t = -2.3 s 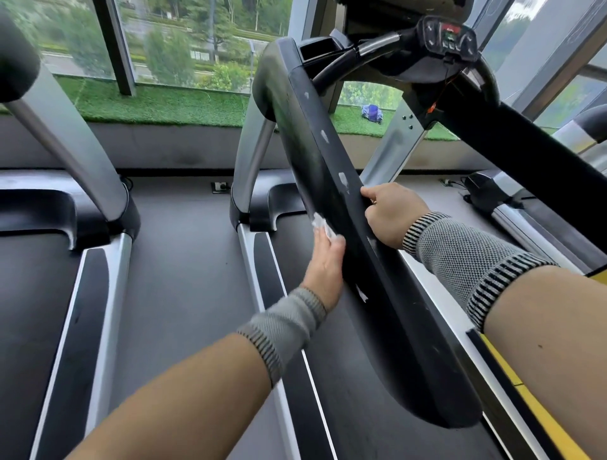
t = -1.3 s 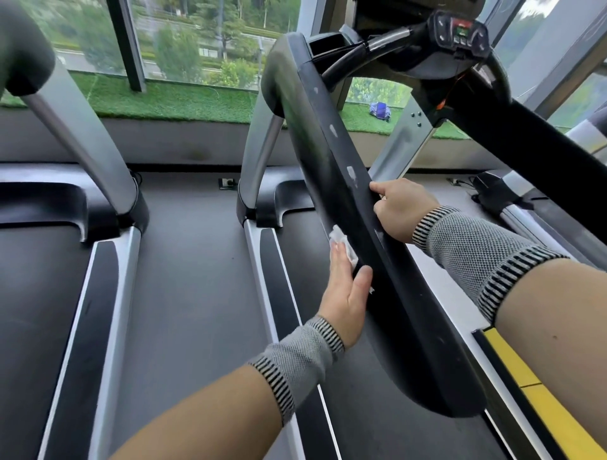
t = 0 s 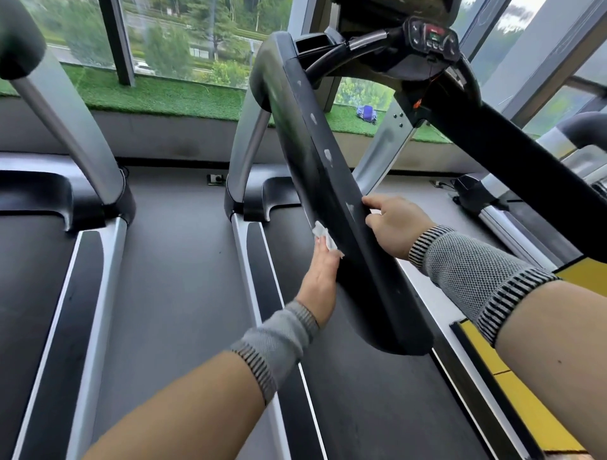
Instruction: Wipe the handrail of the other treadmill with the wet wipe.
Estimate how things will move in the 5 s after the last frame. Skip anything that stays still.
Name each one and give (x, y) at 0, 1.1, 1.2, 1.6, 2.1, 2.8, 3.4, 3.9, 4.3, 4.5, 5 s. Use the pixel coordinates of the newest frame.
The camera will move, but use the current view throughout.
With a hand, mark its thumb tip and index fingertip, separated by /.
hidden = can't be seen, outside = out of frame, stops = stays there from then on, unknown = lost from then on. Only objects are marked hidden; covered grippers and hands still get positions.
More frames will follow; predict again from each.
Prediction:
white wet wipe: (324, 236) (343, 259) (342, 253) (348, 254) (337, 230) (340, 279) (338, 258) (359, 280) (373, 305) (360, 282) (356, 307)
left hand: (337, 246)/(332, 231) (370, 291)/(341, 253) (368, 283)/(340, 246) (375, 286)/(348, 248) (361, 253)/(334, 226) (365, 295)/(334, 265) (366, 273)/(331, 247) (398, 317)/(350, 271) (418, 349)/(368, 294) (396, 317)/(354, 272) (389, 337)/(350, 297)
right hand: (370, 214)/(358, 199) (373, 217)/(361, 202) (374, 216)/(362, 202) (378, 219)/(362, 202) (379, 228)/(364, 203) (377, 229)/(365, 204) (377, 227)/(363, 212) (379, 233)/(367, 215) (385, 251)/(373, 232) (384, 248)/(371, 231) (383, 250)/(372, 226)

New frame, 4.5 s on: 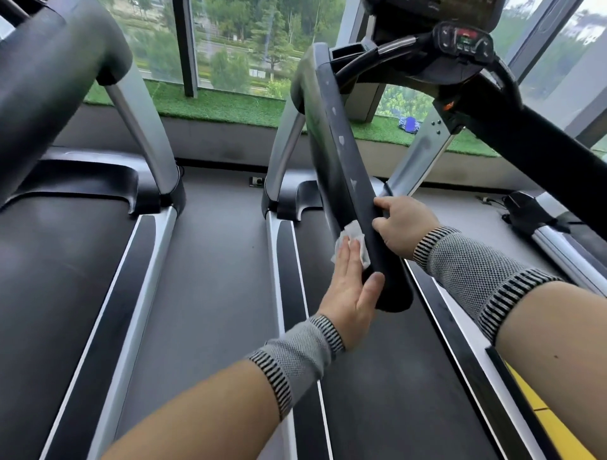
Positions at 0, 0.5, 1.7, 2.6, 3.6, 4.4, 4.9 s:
white wet wipe: (352, 242) (348, 265) (399, 329) (386, 308) (416, 234) (428, 214) (397, 272)
left hand: (378, 270)/(350, 237) (371, 288)/(345, 260) (391, 324)/(407, 330) (353, 306)/(366, 285) (414, 216)/(399, 222) (398, 190)/(387, 181) (392, 254)/(379, 210)
right hand: (377, 215)/(370, 202) (377, 217)/(372, 199) (407, 297)/(404, 293) (395, 303)/(397, 305) (443, 213)/(446, 221) (426, 207)/(428, 206) (405, 279)/(388, 271)

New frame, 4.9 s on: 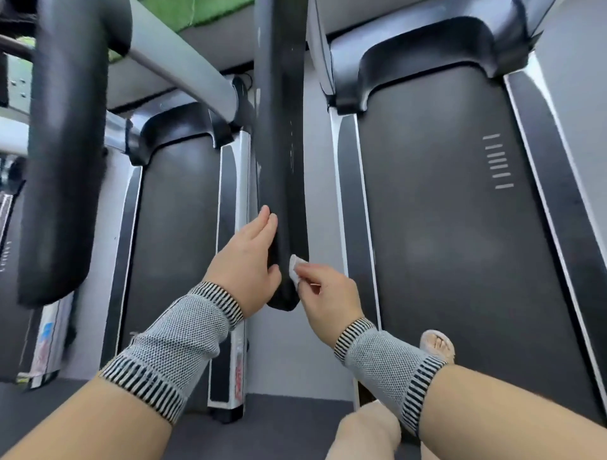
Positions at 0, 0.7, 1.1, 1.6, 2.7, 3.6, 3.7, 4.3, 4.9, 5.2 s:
white wet wipe: (298, 268) (295, 284) (299, 251) (297, 265) (300, 255) (292, 211) (294, 223) (301, 212) (297, 226) (296, 226)
left hand: (277, 260)/(274, 206) (275, 260)/(275, 202) (275, 261)/(274, 204) (273, 264)/(271, 208) (272, 262)/(271, 206) (269, 239)/(267, 204) (271, 242)/(268, 205) (273, 243)/(268, 207) (267, 237)/(266, 202) (266, 241)/(266, 204)
right hand: (300, 277)/(291, 266) (298, 291)/(289, 277) (298, 267)/(289, 250) (299, 294)/(285, 258) (299, 280)/(281, 247) (292, 232)/(285, 199) (293, 246)/(284, 212) (303, 222)/(298, 199) (296, 245)/(279, 214) (294, 251)/(282, 213)

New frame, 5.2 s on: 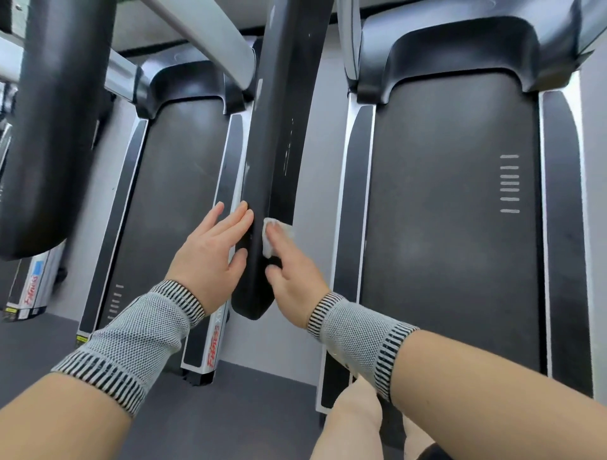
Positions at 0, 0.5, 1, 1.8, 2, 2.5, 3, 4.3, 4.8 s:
white wet wipe: (275, 236) (276, 190) (271, 207) (284, 181) (286, 199) (284, 186) (282, 167) (289, 170) (292, 162)
left hand: (242, 247)/(249, 207) (244, 195)/(255, 160) (242, 196)/(258, 159) (255, 169)/(261, 134) (253, 172)/(259, 136) (251, 171)/(259, 135) (250, 173)/(260, 135) (252, 171)/(260, 135) (247, 167)/(258, 139)
right hand: (268, 263)/(263, 220) (273, 211)/(271, 172) (273, 228)/(266, 187) (288, 192)/(285, 165) (288, 206)/(288, 181) (279, 202)/(279, 168) (277, 184)/(272, 150) (286, 184)/(283, 152) (290, 176)/(289, 145)

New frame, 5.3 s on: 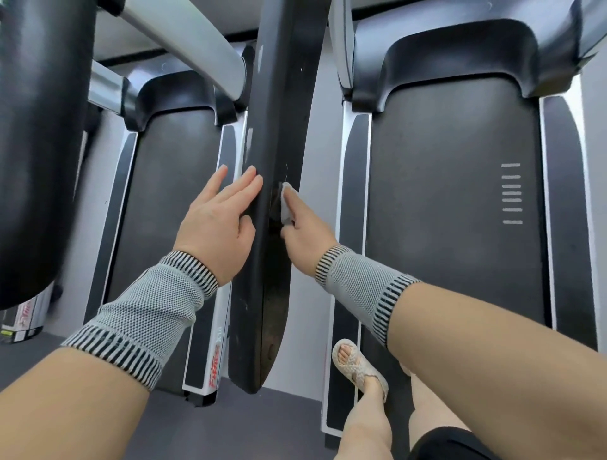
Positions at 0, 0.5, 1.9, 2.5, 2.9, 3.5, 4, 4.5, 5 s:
white wet wipe: (286, 203) (288, 208) (285, 178) (285, 168) (288, 167) (290, 181) (293, 173) (296, 174) (291, 143)
left hand: (240, 214)/(255, 173) (240, 213)/(256, 169) (239, 212)/(257, 173) (232, 185)/(250, 162) (248, 165)/(267, 127) stops
right hand: (286, 224)/(281, 185) (288, 228)/(283, 188) (287, 210)/(277, 162) (287, 198)/(273, 153) (293, 190)/(286, 143) (293, 204)/(286, 160) (294, 196)/(292, 152) (294, 193)/(296, 155) (288, 170)/(287, 123)

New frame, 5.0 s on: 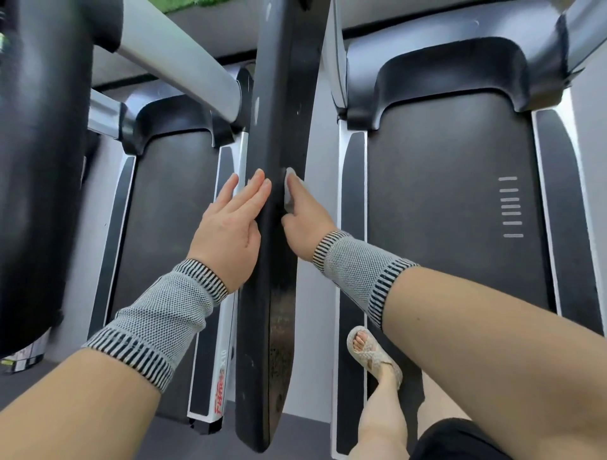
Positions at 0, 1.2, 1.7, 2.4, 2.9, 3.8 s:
white wet wipe: (289, 189) (285, 204) (287, 194) (287, 179) (289, 176) (290, 159)
left hand: (246, 217)/(265, 176) (247, 217)/(264, 176) (247, 218)/(264, 178) (242, 189)/(259, 154) (241, 195)/(259, 156) (256, 177)/(263, 144)
right hand: (288, 216)/(285, 169) (292, 197)/(283, 198) (284, 221)/(281, 185) (279, 215)/(279, 170) (276, 209)/(280, 164) (283, 188)/(284, 151)

